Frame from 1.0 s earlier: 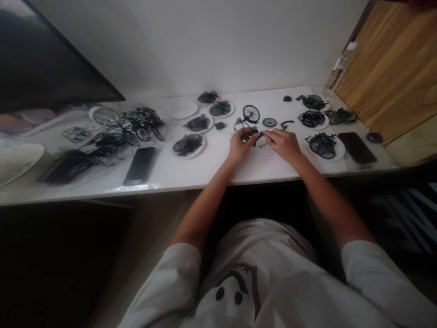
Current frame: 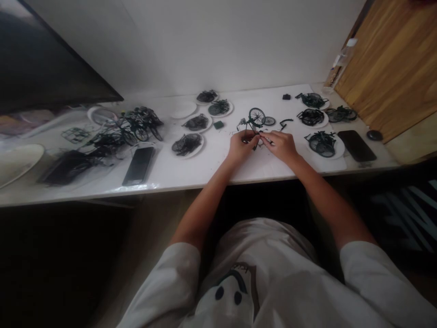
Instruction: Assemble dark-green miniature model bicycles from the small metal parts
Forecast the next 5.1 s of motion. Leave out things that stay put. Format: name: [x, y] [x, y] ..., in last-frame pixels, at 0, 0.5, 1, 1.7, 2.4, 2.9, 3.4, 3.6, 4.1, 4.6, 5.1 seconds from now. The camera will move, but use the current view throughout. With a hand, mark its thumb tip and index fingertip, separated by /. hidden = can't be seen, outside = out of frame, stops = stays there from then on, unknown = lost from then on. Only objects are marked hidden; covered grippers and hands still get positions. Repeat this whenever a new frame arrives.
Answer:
small screwdriver: [268, 139] [268, 138] [268, 139] [272, 143] [276, 147] [274, 149] [276, 148] [275, 147] [276, 148] [274, 149] [271, 135]
right hand: [262, 138]/[258, 135] [261, 138]/[259, 135] [262, 138]/[258, 136] [260, 141]/[265, 144] [268, 155]/[267, 155] [271, 155]/[266, 154] [271, 157]/[268, 152] [270, 155]/[267, 152] [271, 154]/[267, 153] [272, 153]/[268, 153] [261, 138]/[262, 137]

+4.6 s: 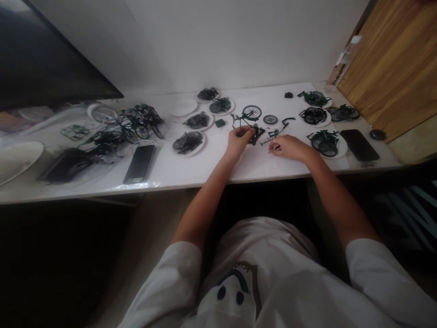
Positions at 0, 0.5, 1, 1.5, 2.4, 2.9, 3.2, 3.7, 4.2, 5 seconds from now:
partly assembled dark-green model bicycle: [247, 123] [254, 126] stops
small screwdriver: [276, 148] [274, 134] [272, 136] [273, 135] [273, 134] [272, 135] stops
left hand: [258, 128]/[252, 131] [262, 135]/[259, 136] [264, 136]/[260, 137] [263, 137]/[261, 137] stops
right hand: [274, 152]/[270, 152] [263, 137]/[264, 136] [262, 138]/[261, 138] stops

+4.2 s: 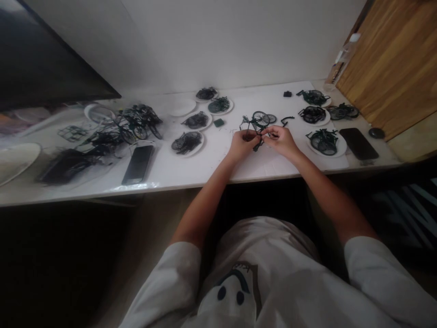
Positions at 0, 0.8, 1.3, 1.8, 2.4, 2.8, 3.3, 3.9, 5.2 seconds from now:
partly assembled dark-green model bicycle: [255, 127] [254, 126] [248, 124] stops
left hand: [262, 137]/[260, 138] [260, 138]/[259, 137] [255, 134]/[254, 132] [254, 133]/[253, 130] [255, 134]/[254, 131] [255, 135]/[254, 131] [256, 136]/[254, 132] [253, 135]/[252, 131] [252, 136]/[253, 133]
right hand: [261, 137]/[262, 134] [258, 137]/[262, 134] [270, 127]/[267, 130] [264, 131]/[262, 131] [262, 133]/[259, 133] [264, 134]/[260, 133] [261, 134]/[262, 135] stops

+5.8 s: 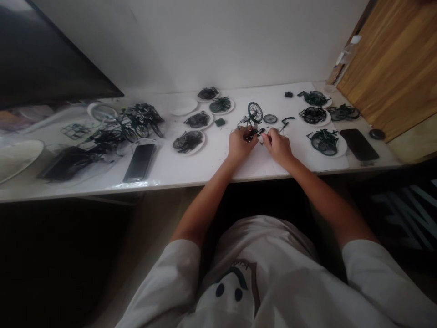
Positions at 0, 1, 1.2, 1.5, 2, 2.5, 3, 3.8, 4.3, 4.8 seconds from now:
right hand: [260, 135]/[265, 139] [260, 135]/[263, 137] [262, 133]/[265, 138] [270, 128]/[268, 131] [261, 134]/[263, 131] [261, 132]/[264, 131] [264, 132]/[267, 130] [263, 134]/[262, 133] stops

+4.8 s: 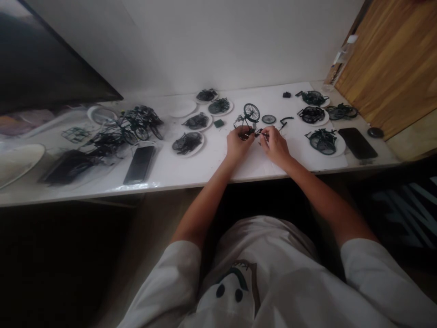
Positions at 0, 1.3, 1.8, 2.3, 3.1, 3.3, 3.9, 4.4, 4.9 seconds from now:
partly assembled dark-green model bicycle: [248, 123] [249, 123] [249, 123] [246, 120] [249, 120] [247, 119] [248, 119] [249, 119] [259, 116]
small screwdriver: [265, 137] [265, 137] [266, 137] [274, 134] [268, 137] [267, 138] [267, 139] [267, 140] [272, 135]
right hand: [260, 137]/[260, 133] [259, 137]/[262, 137] [258, 136]/[262, 138] [268, 129]/[264, 133] [257, 135]/[262, 138] [257, 136]/[261, 139] [255, 140]/[259, 143] [254, 142]/[260, 144] [260, 132]/[268, 138]

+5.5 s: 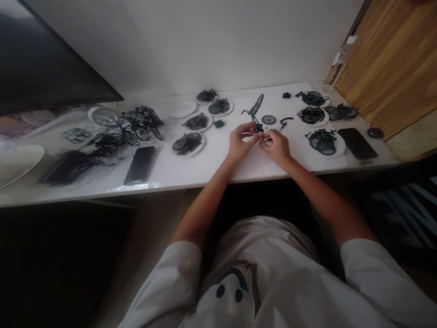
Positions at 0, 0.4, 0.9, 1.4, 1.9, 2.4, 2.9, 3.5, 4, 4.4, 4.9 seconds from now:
partly assembled dark-green model bicycle: [255, 116] [251, 118] [250, 117] [251, 117] [253, 116] [252, 117] [252, 117] [251, 117] [248, 115] [237, 112] [219, 113]
small screwdriver: [268, 139] [266, 141] [266, 140] [267, 139] [268, 139] [269, 140] [267, 140] [267, 140] [293, 120] [291, 125] [276, 134]
left hand: [263, 134]/[256, 125] [262, 132]/[254, 130] [258, 131]/[252, 128] [258, 131]/[253, 127] [258, 132]/[255, 128] [259, 133]/[257, 128] [259, 133]/[257, 127] [258, 132]/[256, 128] [255, 128]/[252, 125] [244, 124]/[240, 121] [227, 121]/[224, 119]
right hand: [258, 139]/[264, 141] [260, 141]/[261, 143] [258, 139]/[260, 141] [259, 139]/[260, 138] [259, 135]/[258, 126] [261, 135]/[256, 127] [262, 136]/[255, 129] [260, 137]/[254, 131] [285, 116]/[284, 118] [285, 127]/[283, 126] [269, 137]/[268, 136]

